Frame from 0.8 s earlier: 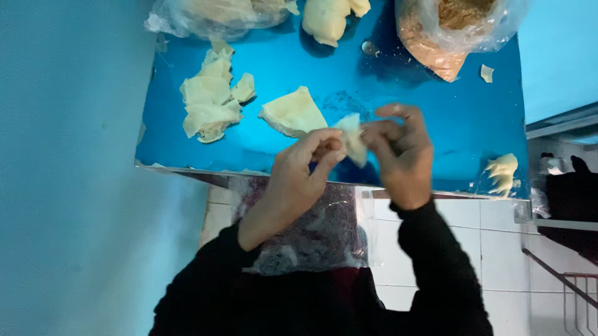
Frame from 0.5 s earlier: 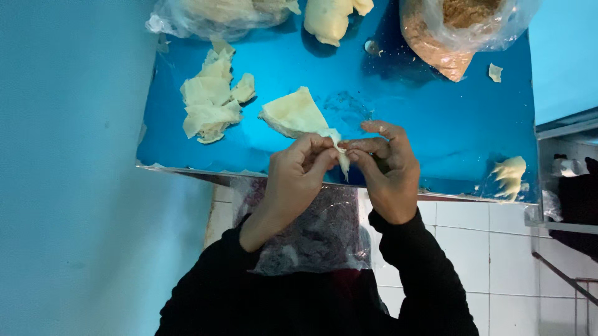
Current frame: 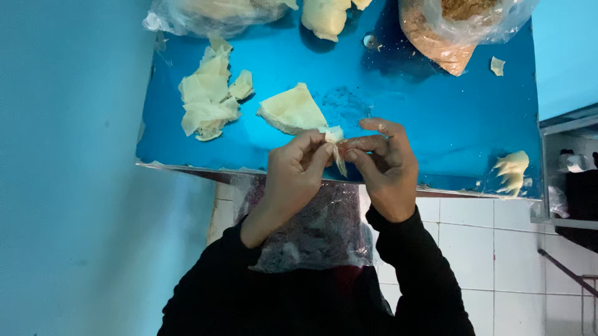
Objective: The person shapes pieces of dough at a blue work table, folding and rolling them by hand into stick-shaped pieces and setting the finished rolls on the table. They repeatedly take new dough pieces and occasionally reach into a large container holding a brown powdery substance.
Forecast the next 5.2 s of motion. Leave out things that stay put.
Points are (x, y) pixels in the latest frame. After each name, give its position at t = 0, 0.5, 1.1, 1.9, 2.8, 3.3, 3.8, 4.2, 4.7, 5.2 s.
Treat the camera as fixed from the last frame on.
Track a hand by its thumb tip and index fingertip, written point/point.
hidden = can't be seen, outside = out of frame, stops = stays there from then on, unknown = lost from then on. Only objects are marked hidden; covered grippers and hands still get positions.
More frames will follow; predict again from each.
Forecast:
thin triangular dough wrapper: (337, 152) (347, 155) (445, 85) (358, 146) stops
thin pale dough wrapper sheet: (333, 143) (334, 152) (314, 116) (296, 108) (287, 101) stops
left hand: (330, 147)/(333, 142) (331, 147)/(332, 144) (307, 112)/(298, 107) (302, 128)/(294, 97) (339, 189)/(346, 165) (343, 187)/(347, 166) (340, 185)/(347, 165) (340, 185)/(345, 166) (332, 163)/(330, 154) (335, 158)/(321, 149)
right hand: (351, 153)/(366, 124) (358, 146)/(378, 114) (426, 110)/(464, 73) (406, 185)/(407, 152) (410, 160)/(372, 142) (389, 157)/(360, 137) (480, 67)/(475, 49) outside unknown

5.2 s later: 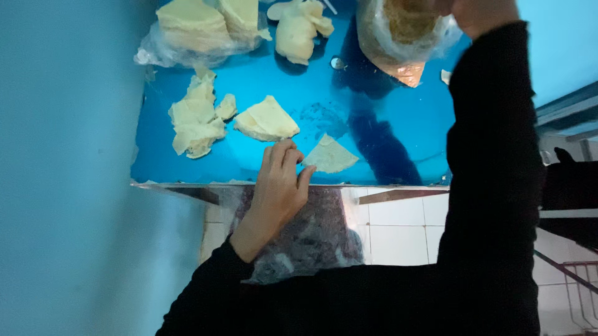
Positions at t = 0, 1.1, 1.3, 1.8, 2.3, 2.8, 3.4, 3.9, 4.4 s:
left hand: (314, 168)/(301, 160) (314, 163)/(304, 164) (321, 163)/(311, 162) (317, 174)/(326, 162) (321, 171)/(328, 158) (322, 172)/(327, 162) (317, 165)/(323, 156) (320, 169)/(324, 158) (319, 145)/(318, 146)
right hand: (423, 2)/outside (350, 161)/(344, 126) (355, 160)/(363, 118) (359, 153)/(358, 112) (359, 157)/(349, 115) (359, 153)/(353, 115) (343, 176)/(338, 130) (345, 157)/(339, 122) (338, 152)/(333, 102)

